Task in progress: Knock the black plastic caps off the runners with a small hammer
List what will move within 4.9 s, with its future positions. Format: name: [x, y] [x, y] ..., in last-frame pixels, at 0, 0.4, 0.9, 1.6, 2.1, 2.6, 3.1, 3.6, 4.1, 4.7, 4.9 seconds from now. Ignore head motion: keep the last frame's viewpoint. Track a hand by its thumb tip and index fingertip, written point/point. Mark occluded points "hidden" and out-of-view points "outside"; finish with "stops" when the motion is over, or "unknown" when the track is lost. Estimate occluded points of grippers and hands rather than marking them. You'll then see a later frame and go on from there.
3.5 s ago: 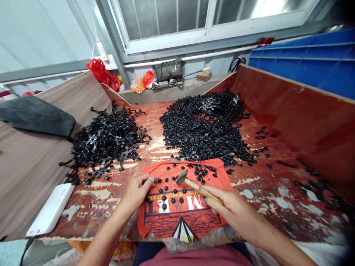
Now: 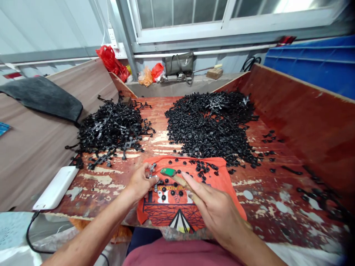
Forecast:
small green-headed hammer with wooden handle: [186, 184] [186, 186] [181, 187] [162, 171] [177, 173] [189, 188] [191, 196] [191, 192] [189, 192] [183, 200] [194, 183]
black plastic runner: [153, 172] [151, 171] [151, 172] [160, 189] [156, 190] [156, 193] [155, 191] [153, 192] [155, 191] [153, 191] [156, 190]
left hand: [162, 177]/[155, 173] [162, 177]/[155, 172] [159, 175]/[152, 163] [167, 183]/[163, 173] [160, 187]/[151, 193] [163, 185]/[153, 190] [161, 185]/[152, 189] [161, 183]/[153, 188] [161, 185]/[152, 190] [160, 185]/[153, 190] [161, 189]/[154, 185]
right hand: [194, 194]/[182, 173] [193, 194]/[180, 175] [187, 194]/[176, 176] [168, 187]/[165, 187] [180, 185]/[175, 183] [197, 198]/[185, 188] [197, 201]/[184, 187] [198, 200]/[184, 182] [199, 203]/[184, 181] [190, 208]/[177, 187] [196, 194]/[184, 174]

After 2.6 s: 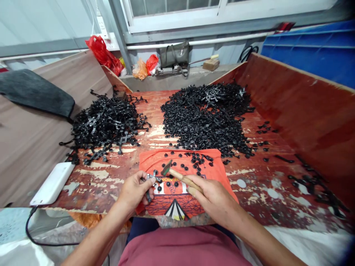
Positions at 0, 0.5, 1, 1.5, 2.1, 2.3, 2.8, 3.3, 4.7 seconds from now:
small green-headed hammer with wooden handle: [183, 179] [185, 186] [185, 182] [182, 182] [177, 190] [186, 173] [169, 183] [157, 179] [185, 189]
black plastic runner: [151, 185] [150, 183] [148, 184] [150, 183] [148, 183] [150, 182] [152, 185] [150, 198] [150, 188]
left hand: [157, 177]/[148, 182] [156, 177]/[147, 182] [156, 176]/[148, 181] [156, 177]/[148, 182] [155, 178]/[148, 182] [154, 180]/[148, 178] [157, 184]/[148, 179] [155, 200]/[155, 185] [155, 185]/[154, 192]
right hand: [191, 187]/[179, 179] [190, 191]/[178, 179] [192, 189]/[177, 173] [191, 193]/[177, 172] [184, 197]/[172, 178] [189, 184]/[177, 165] [173, 196]/[171, 195] [164, 195]/[157, 196] [193, 198]/[180, 180]

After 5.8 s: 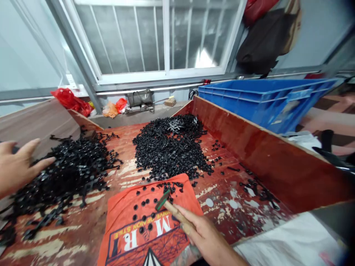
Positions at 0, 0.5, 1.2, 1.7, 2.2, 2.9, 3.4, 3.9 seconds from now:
small green-headed hammer with wooden handle: [177, 214] [174, 207] [180, 210] [155, 235] outside [153, 209] [156, 216] [148, 225]
black plastic runner: hidden hidden [139, 181] [71, 254] outside [100, 242] [117, 235] [117, 235]
right hand: [180, 221]/[171, 202] [178, 219]/[170, 203] [182, 216]/[175, 205] [164, 251]/[166, 257] outside [157, 216]/[147, 205] [160, 220]/[147, 208] [155, 228]/[141, 211]

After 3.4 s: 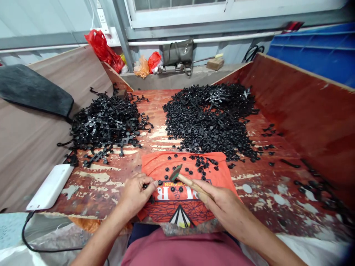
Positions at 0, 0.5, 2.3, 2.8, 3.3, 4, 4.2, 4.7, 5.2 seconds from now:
small green-headed hammer with wooden handle: [194, 185] [183, 189] [201, 176] [188, 178] [185, 173] [180, 167] [170, 173] [193, 168] [198, 179]
black plastic runner: [151, 186] [151, 187] [158, 161] [156, 162] [152, 163] [162, 169] [156, 177] [152, 175] [160, 174]
left hand: [157, 182]/[151, 195] [156, 183]/[151, 195] [167, 166]/[157, 170] [168, 166]/[159, 170] [163, 159]/[159, 162] [155, 170]/[146, 179] [152, 175]/[147, 162] [154, 172]/[157, 171] [167, 176]/[160, 176]
right hand: [198, 190]/[184, 176] [189, 194]/[176, 175] [207, 182]/[195, 165] [193, 181]/[181, 164] unknown

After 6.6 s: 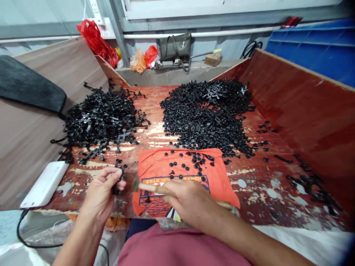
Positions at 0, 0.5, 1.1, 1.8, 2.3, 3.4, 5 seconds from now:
small green-headed hammer with wooden handle: [166, 191] [155, 181] [171, 182] [197, 175] [194, 174] [199, 159] [187, 159]
black plastic runner: [119, 178] [88, 189] [128, 170] [157, 168] [158, 168] [156, 151] [160, 148]
left hand: [125, 172]/[118, 172] [95, 185]/[87, 185] [132, 167]/[129, 164] [162, 167]/[158, 166] [163, 167]/[158, 166] [162, 151]/[157, 146] [167, 148]/[162, 148]
right hand: [168, 194]/[167, 195] [160, 180]/[157, 180] [178, 181]/[168, 175] [203, 179]/[189, 165] [201, 178]/[187, 165] [204, 165]/[195, 149] [187, 160]/[178, 147]

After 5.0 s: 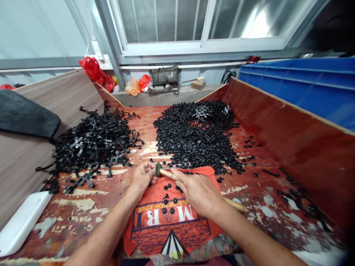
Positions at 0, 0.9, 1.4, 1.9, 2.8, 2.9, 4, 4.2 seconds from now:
small green-headed hammer with wooden handle: [180, 181] hidden hidden [205, 189] [206, 193] [204, 193] [190, 215] [192, 212]
black plastic runner: hidden hidden [169, 137] [173, 138] [155, 220] [155, 221] [157, 217] [158, 218]
left hand: [160, 170]/[155, 170] [169, 130]/[175, 126] [170, 135]/[168, 136] [179, 141]/[175, 139] [156, 213]/[154, 226] [158, 212]/[154, 226] [160, 211]/[158, 230] [160, 210]/[155, 230]

